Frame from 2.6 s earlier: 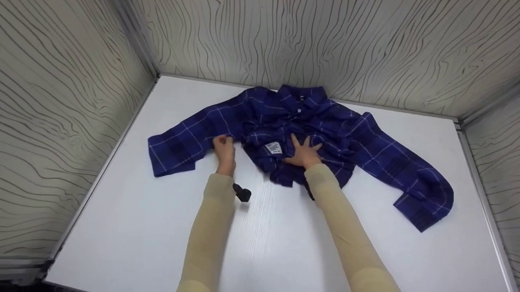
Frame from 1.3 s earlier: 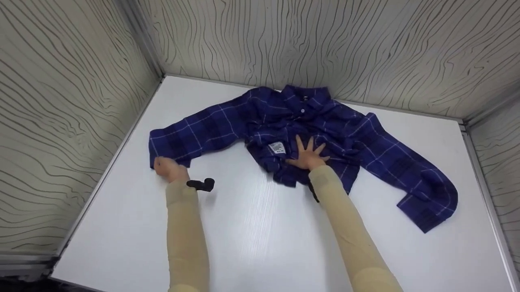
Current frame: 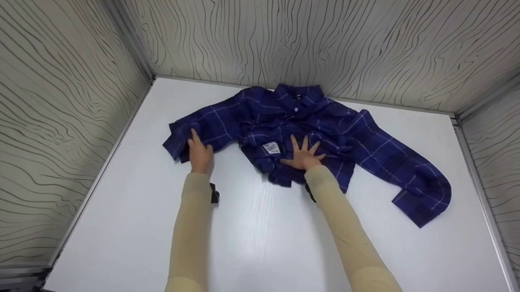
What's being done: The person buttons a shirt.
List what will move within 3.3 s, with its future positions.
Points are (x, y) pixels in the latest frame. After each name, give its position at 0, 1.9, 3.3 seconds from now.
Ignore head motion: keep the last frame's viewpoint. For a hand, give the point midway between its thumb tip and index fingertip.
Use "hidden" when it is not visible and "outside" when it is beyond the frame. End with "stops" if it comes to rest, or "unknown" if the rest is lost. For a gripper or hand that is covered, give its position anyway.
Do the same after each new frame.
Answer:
left hand: (206, 143) (191, 147) (294, 178)

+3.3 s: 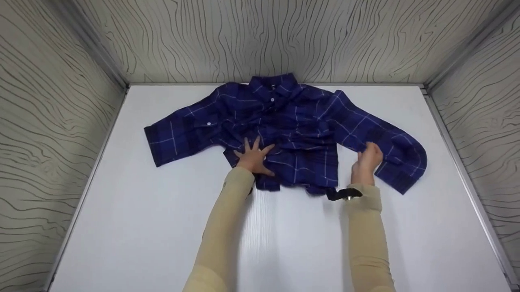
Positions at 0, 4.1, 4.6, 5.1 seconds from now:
right hand: (371, 148) (381, 142) (395, 151) (374, 158)

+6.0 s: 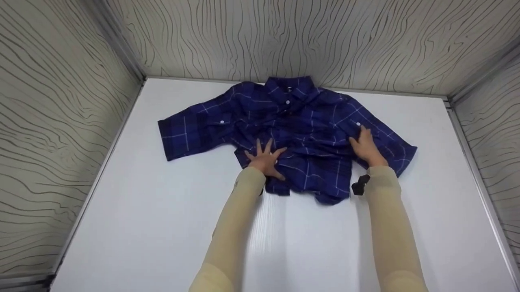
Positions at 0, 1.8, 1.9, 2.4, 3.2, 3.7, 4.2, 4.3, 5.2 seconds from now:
blue plaid shirt: hidden (290, 139) (291, 140) (290, 146) (289, 151) (288, 152) (288, 145) (288, 145) hidden

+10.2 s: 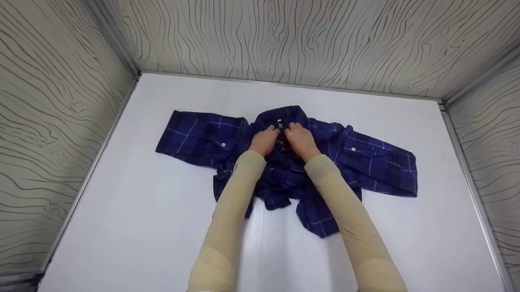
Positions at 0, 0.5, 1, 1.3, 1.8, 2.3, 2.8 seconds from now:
left hand: (283, 141) (285, 128) (293, 129) (294, 133) (294, 137) (296, 138) unknown
right hand: (295, 141) (302, 133) (296, 131) (296, 130) (297, 134) (300, 133) unknown

